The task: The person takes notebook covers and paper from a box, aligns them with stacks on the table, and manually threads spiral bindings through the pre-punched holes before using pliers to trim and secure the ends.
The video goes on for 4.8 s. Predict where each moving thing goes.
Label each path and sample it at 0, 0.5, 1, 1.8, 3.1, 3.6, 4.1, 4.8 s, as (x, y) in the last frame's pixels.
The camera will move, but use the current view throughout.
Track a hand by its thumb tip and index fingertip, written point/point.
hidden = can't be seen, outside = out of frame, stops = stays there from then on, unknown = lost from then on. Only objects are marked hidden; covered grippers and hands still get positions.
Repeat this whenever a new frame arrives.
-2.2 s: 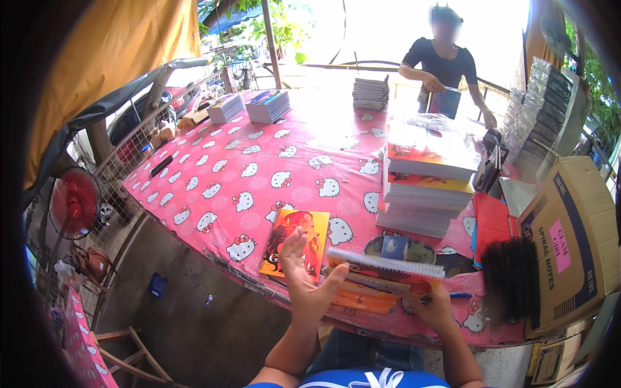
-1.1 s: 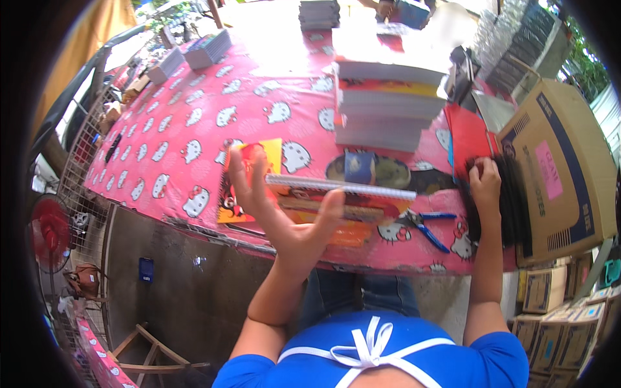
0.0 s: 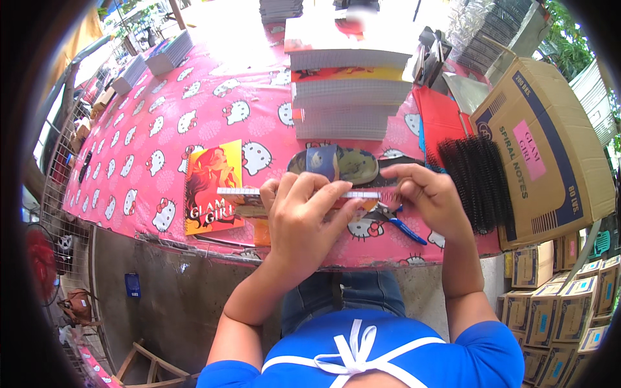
blue slide sandal: (334, 165) (334, 165) (334, 165) (367, 165) (309, 148) (278, 154) (321, 156) (321, 156)
blue-handled pliers: (396, 219) (396, 219) (396, 219) (396, 219) (396, 219) (396, 219) (378, 224) (343, 256)
Glam Girl notebook: (296, 199) (300, 199) (293, 204) (298, 203) (306, 206) (309, 199) (181, 224) (274, 190)
black spiral coil: (396, 195) (393, 200) (372, 205) (364, 202) (312, 192) (311, 188) (182, 207) (324, 189)
left hand: (351, 207)/(341, 192) (350, 208)/(345, 196) (347, 212)/(343, 200) (340, 211)/(322, 200) (238, 196)/(227, 182) (229, 190)/(234, 182) (155, 329)/(137, 333) (311, 242)/(312, 234)
right hand: (394, 199)/(392, 176) (371, 207)/(377, 186) (365, 209)/(364, 193) (381, 174)/(385, 150) (307, 172)/(288, 146) (309, 169)/(299, 141) (379, 237)/(386, 204) (346, 275)/(341, 241)

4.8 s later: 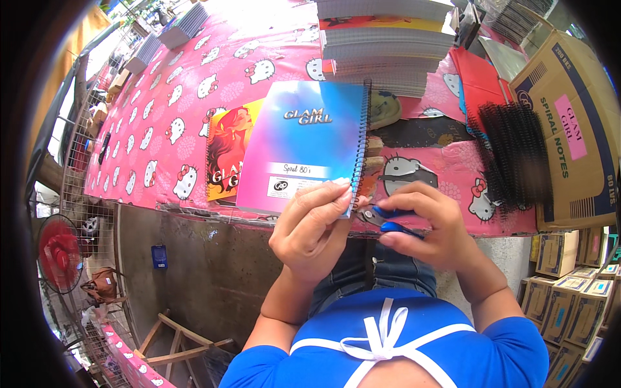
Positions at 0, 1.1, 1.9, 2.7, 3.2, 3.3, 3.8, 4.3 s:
blue-handled pliers: (388, 219) (442, 181) stops
Glam Girl notebook: (306, 145) (253, 128) (235, 132) stops
Glam Girl notebook: hidden outside (306, 77) (329, 165) (338, 158) (341, 160) (338, 159) (338, 165)
black spiral coil: (362, 145) (239, 94) hidden (266, 118) stops
black spiral coil: hidden hidden hidden hidden (489, 131) (473, 137) (439, 162) (447, 170)
left hand: (347, 204)/(349, 194) (257, 129)/(243, 108) (239, 95)/(243, 79) (271, 185)/(248, 147) (406, 170)/(400, 122) (410, 171)/(406, 133) (410, 172)/(406, 149) (409, 177)/(407, 158)
right hand: (385, 242)/(381, 204) outside (400, 125)/(402, 90) (399, 204)/(412, 156) (485, 129)/(486, 123) (471, 137)/(468, 122) (442, 174)/(439, 152) (430, 180)/(437, 163)

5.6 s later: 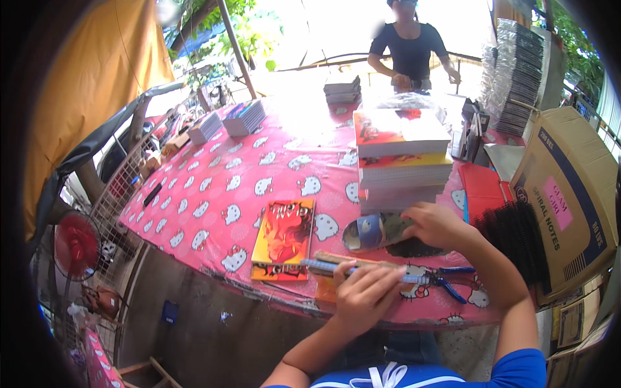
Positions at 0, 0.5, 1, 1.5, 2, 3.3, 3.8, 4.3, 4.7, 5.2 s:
blue slide sandal: (376, 231) (488, 216) (461, 211) (420, 210) (372, 212) (384, 232) stops
blue-handled pliers: (441, 278) (441, 278) (441, 278) (441, 278) (441, 278) (400, 305) (441, 263) (437, 275) stops
Glam Girl notebook: (364, 272) (365, 268) (379, 257) (382, 259) (379, 256) (347, 249) (286, 214) (280, 239) stops
Glam Girl notebook: hidden hidden hidden hidden hidden hidden hidden (389, 129) (376, 166) (391, 237)
black spiral coil: (432, 278) (435, 269) (418, 256) (395, 253) (381, 248) (389, 251) (250, 205) (258, 238) stops
left hand: (402, 283)/(400, 267) (395, 274)/(379, 266) (368, 262)/(347, 240) (354, 257)/(325, 237) (315, 249)/(316, 238) (374, 297)/(375, 288) (239, 249)/(236, 257) (252, 253)/(237, 254) (324, 202)/(336, 199) (337, 255)/(325, 221)
right hand: (405, 231)/(410, 223) (444, 226)/(436, 220) (436, 233)/(426, 210) (397, 242)/(387, 213) (376, 233)/(359, 214) (401, 318)/(401, 293) (440, 273)/(447, 256) (384, 140)/(377, 128) (377, 195)/(373, 190) (412, 267)/(416, 251)

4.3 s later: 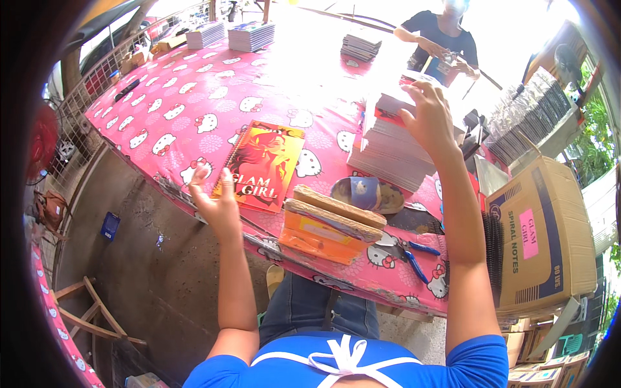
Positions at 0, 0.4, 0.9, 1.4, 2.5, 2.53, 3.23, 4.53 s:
blue slide sandal: (367, 194) (367, 194) (367, 194) (367, 194) (367, 194) (367, 194) (370, 186) (383, 179)
Glam Girl notebook: (417, 97) (401, 123) (393, 197) (339, 209) (352, 207) (352, 206) (356, 213) (364, 219)
black spiral coil: hidden hidden hidden hidden (424, 237) (422, 235) (421, 239) (389, 214)
left hand: (224, 171)/(206, 168) (334, 136)/(343, 139) (348, 194)/(351, 151) (282, 186)/(270, 157) (391, 230)/(395, 214) (391, 232)/(393, 216) (399, 238)/(391, 222) (349, 205)/(329, 181)
right hand: (408, 105)/(407, 91) (390, 151)/(388, 144) (391, 236)/(400, 222) (389, 257)/(407, 227) (419, 237)/(420, 225) (417, 237)/(420, 226) (385, 210)/(387, 190) (382, 193)/(380, 174)

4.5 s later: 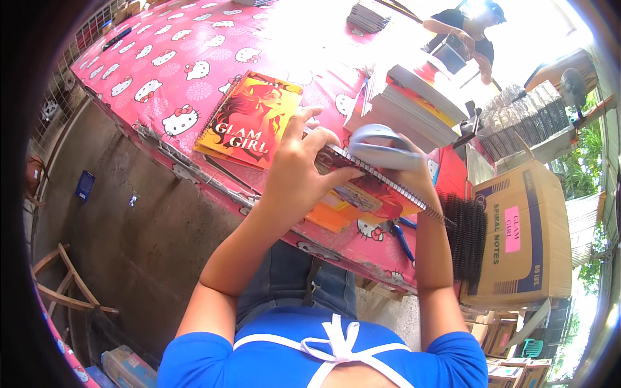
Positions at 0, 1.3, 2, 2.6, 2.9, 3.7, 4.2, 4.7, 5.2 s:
blue-handled pliers: (401, 233) (398, 227) (367, 250) (400, 233) stops
Glam Girl notebook: (369, 186) (334, 132) (330, 162) (206, 111) (252, 112) (250, 107) stops
Glam Girl notebook: hidden hidden hidden hidden (436, 82) (383, 128) (360, 105) (350, 109) (369, 171)
black spiral coil: (393, 184) (402, 161) (380, 186) (229, 96) (279, 120) (279, 111) stops
loose Glam Girl cover sheet: hidden hidden hidden hidden hidden (407, 69) (457, 102) (431, 119) hidden
left hand: (351, 169)/(334, 141) (340, 228)/(372, 218) (342, 217)/(354, 215) outside (282, 93)/(274, 68) (351, 113)/(353, 97) (293, 98)/(289, 66) (263, 102)/(258, 63) (326, 148)/(327, 119)
right hand: (381, 163)/(381, 143) (391, 237)/(405, 218) (380, 252)/(354, 245) (399, 225)/(408, 210) (416, 118)/(426, 102) (395, 179)/(408, 160) (466, 156)/(463, 157) (433, 136)/(465, 111) (401, 210)/(404, 199)

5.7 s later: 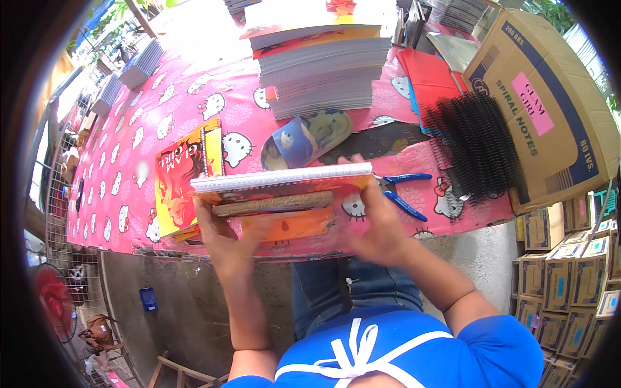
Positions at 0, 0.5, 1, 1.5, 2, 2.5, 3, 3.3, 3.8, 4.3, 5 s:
blue slide sandal: (307, 139) (307, 139) (307, 139) (307, 139) (307, 139) (295, 140) (422, 104) (405, 125) (348, 127) (299, 132) (262, 137)
black spiral coil: hidden (434, 135) (395, 167) (380, 172) (383, 172) (395, 174) (384, 173) (370, 177) (353, 178) (334, 171) (274, 181)
left hand: (248, 213)/(195, 183) (340, 186)/(329, 132) (347, 187)/(337, 173) (340, 188)/(333, 176) (338, 190)/(335, 180) (331, 197)/(317, 157) (323, 194)/(301, 184) (298, 189)/(276, 178) (287, 187)/(257, 176) (265, 191)/(231, 178) (230, 196)/(207, 181)
right hand: (342, 214)/(359, 158) (429, 139)/(431, 133) (387, 175)/(383, 154) (376, 175)/(374, 161) (372, 179)/(368, 163) (328, 144)/(310, 120) (383, 146)/(367, 125) (369, 144)/(351, 125) (344, 148)/(327, 115) (310, 156)/(290, 127) (287, 155)/(273, 134)

